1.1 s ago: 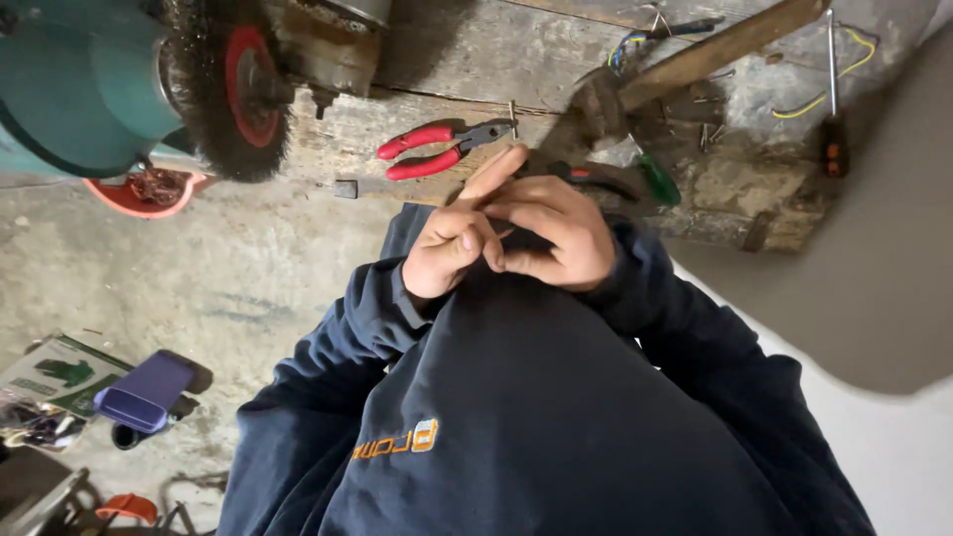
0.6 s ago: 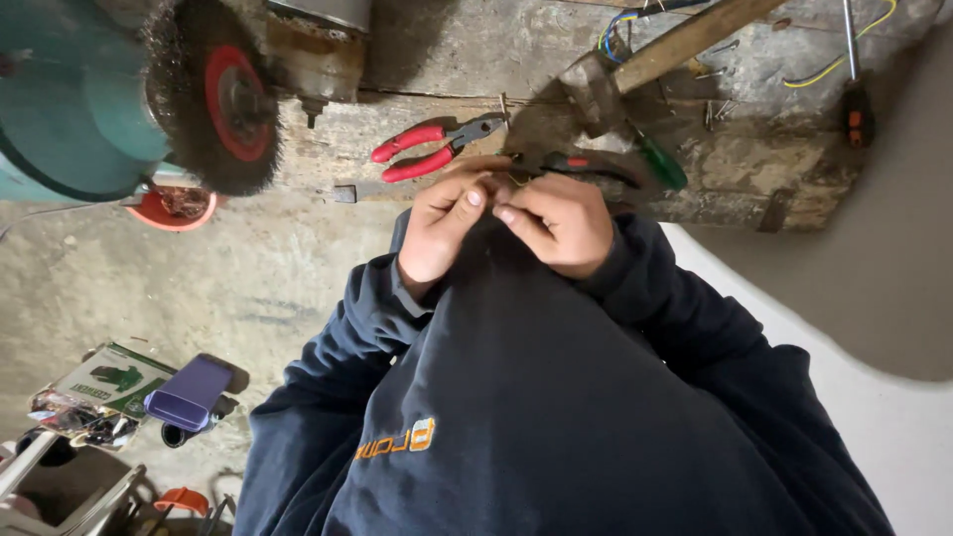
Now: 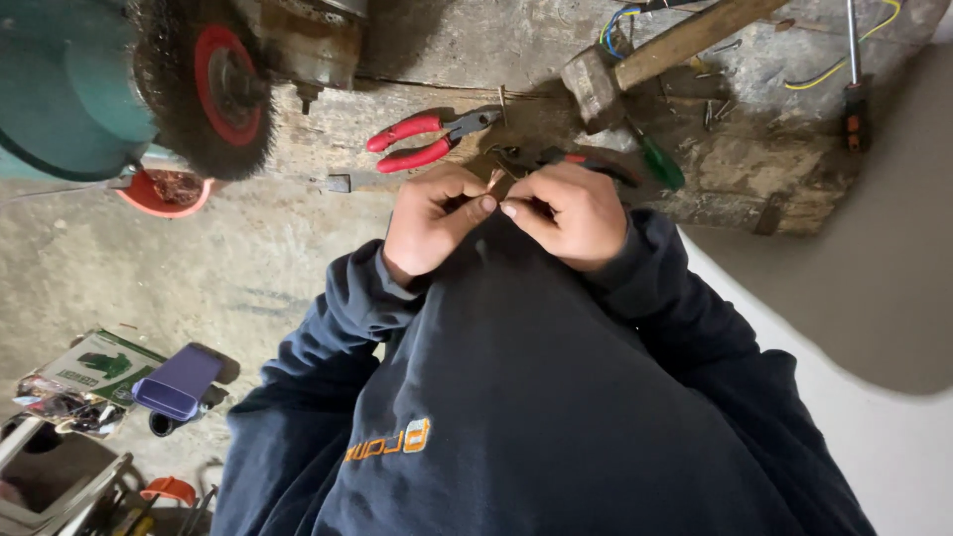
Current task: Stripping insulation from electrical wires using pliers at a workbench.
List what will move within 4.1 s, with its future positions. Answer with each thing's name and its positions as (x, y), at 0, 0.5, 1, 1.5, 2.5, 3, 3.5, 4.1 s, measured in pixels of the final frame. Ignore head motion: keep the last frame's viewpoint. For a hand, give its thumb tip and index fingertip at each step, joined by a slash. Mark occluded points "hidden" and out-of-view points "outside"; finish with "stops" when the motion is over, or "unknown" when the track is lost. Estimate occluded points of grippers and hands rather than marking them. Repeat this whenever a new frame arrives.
short copper wire piece: (496, 185) (501, 224) (494, 208) (494, 209) (483, 236) hidden hidden hidden
left hand: (492, 205)/(489, 199) (498, 225)/(495, 226) (478, 224)/(479, 210) (477, 221)/(482, 209) (470, 252)/(466, 240) (367, 250)/(365, 242) (249, 191)/(247, 187) (419, 216)/(417, 202)
right hand: (509, 205)/(515, 197) (505, 210)/(498, 204) (507, 218)/(512, 217) (501, 223)/(514, 193) (494, 229)/(499, 204) (522, 207)/(520, 212) (505, 222)/(505, 210) (487, 212)/(488, 198)

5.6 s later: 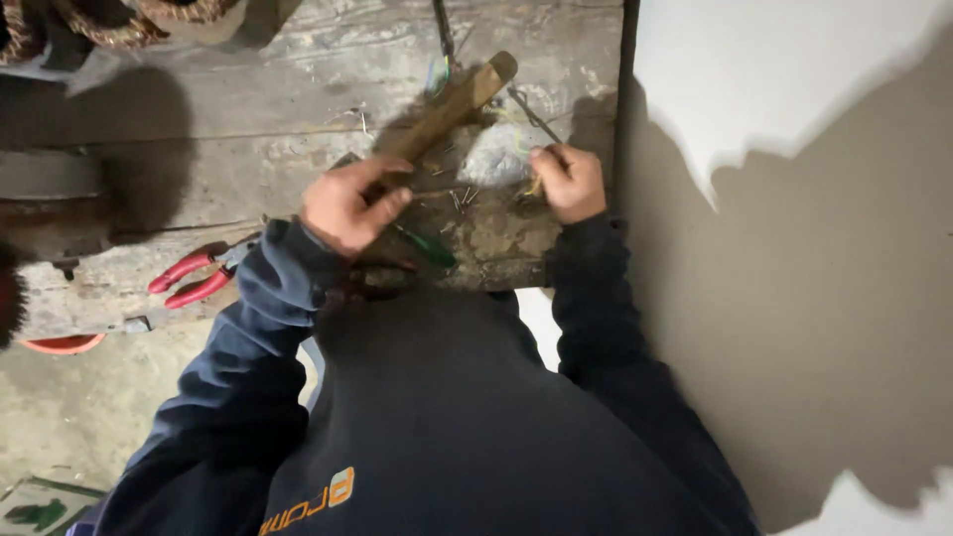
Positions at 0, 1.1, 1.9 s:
yellow-green insulated wire: (536, 185) (363, 376) (332, 360)
left hand: (403, 193)/(400, 162) (339, 376)/(310, 342) (277, 393)/(272, 390)
right hand: (536, 152)/(542, 168) (391, 348)/(379, 336) (428, 315)/(408, 307)

